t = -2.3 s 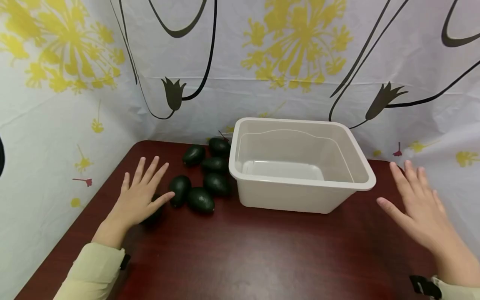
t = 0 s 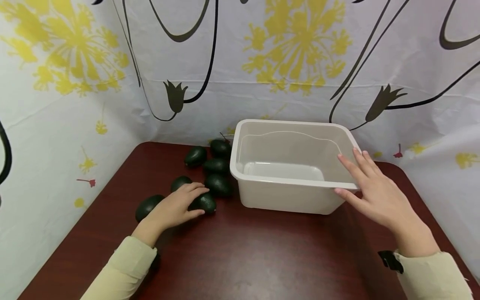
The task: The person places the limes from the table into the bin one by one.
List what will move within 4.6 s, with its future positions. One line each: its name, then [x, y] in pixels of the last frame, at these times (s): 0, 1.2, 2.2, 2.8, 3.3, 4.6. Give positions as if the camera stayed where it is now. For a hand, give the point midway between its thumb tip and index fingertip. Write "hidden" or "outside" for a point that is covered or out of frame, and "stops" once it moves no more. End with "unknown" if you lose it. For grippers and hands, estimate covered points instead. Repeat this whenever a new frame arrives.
dark green avocado: [203, 203] [205, 202] [204, 202] [203, 197] [203, 188] [215, 160]
left hand: [211, 201] [211, 201] [211, 201] [209, 196] [210, 187] [220, 160]

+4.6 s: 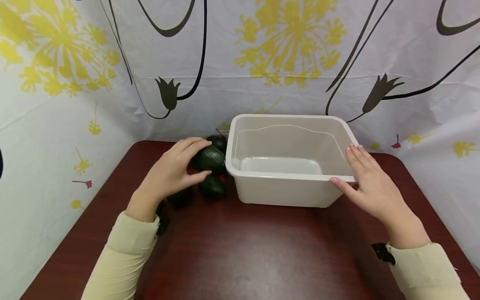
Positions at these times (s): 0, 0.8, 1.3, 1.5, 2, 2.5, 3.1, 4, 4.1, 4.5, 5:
dark green avocado: [209, 158] [227, 151] [239, 148] [244, 149] [255, 148] [283, 168] hidden hidden hidden hidden hidden
left hand: [214, 158] [232, 151] [245, 148] [251, 149] [262, 148] [258, 147] [238, 151] [207, 159] [206, 162] [198, 169] [189, 173]

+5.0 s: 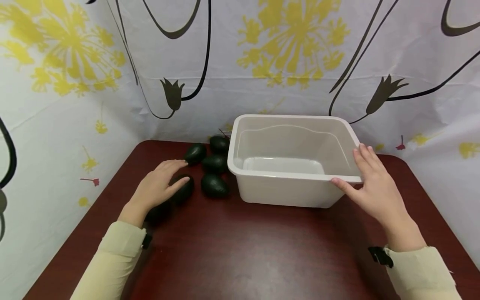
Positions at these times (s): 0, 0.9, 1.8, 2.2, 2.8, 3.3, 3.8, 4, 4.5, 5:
dark green avocado: [182, 189] [182, 189] [181, 188] [179, 188] [178, 183] [180, 177] [185, 172] [186, 172] [191, 167] [202, 161]
left hand: [192, 172] [192, 180] [193, 184] [191, 185] [188, 181] [190, 176] [193, 171] [194, 171] [200, 167] [210, 162]

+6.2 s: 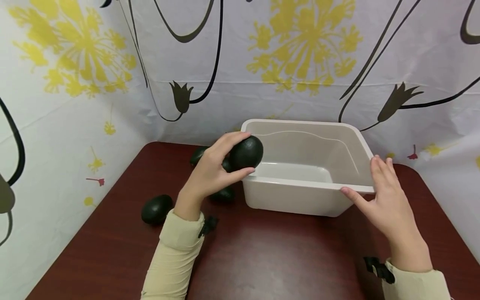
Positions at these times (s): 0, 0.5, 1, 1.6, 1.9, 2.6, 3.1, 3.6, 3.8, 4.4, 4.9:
dark green avocado: [246, 153] [253, 150] [267, 150] [270, 154] [270, 157] [315, 162] stops
dark green avocado: [157, 209] [157, 209] [157, 209] [157, 209] [157, 209] [157, 209] [157, 209] [157, 209] [157, 209] [157, 209] [166, 205]
left hand: [256, 154] [267, 150] [277, 150] [280, 152] [280, 156] [269, 155] [206, 162] [167, 169] [162, 172] [167, 196] [167, 205]

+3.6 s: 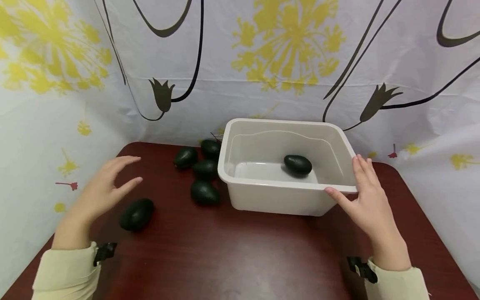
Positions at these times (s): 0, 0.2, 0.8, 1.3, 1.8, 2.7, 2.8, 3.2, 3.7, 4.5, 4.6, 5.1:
dark green avocado: [137, 214] [137, 214] [137, 214] [139, 211] [137, 212] [143, 206] [141, 204] [140, 199] [143, 194] [155, 181] [159, 180] [167, 178]
left hand: [145, 171] [140, 174] [146, 200] [147, 209] [147, 211] [153, 206] [151, 204] [150, 200] [152, 194] [164, 183] [166, 184] [175, 181]

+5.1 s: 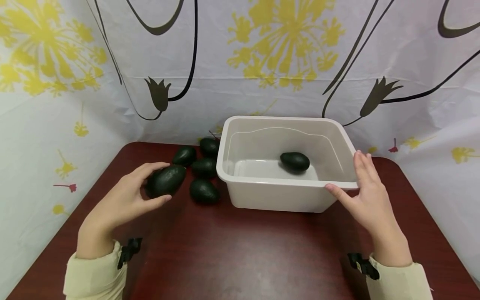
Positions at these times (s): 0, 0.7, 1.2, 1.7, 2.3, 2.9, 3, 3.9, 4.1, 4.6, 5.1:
dark green avocado: [166, 181] [180, 168] [189, 163] [198, 161] [208, 155] [224, 151] [227, 150] [244, 152] [248, 167] stops
left hand: [174, 182] [188, 172] [196, 165] [204, 162] [215, 157] [230, 153] [233, 152] [250, 154] [246, 154] [222, 158] [204, 158]

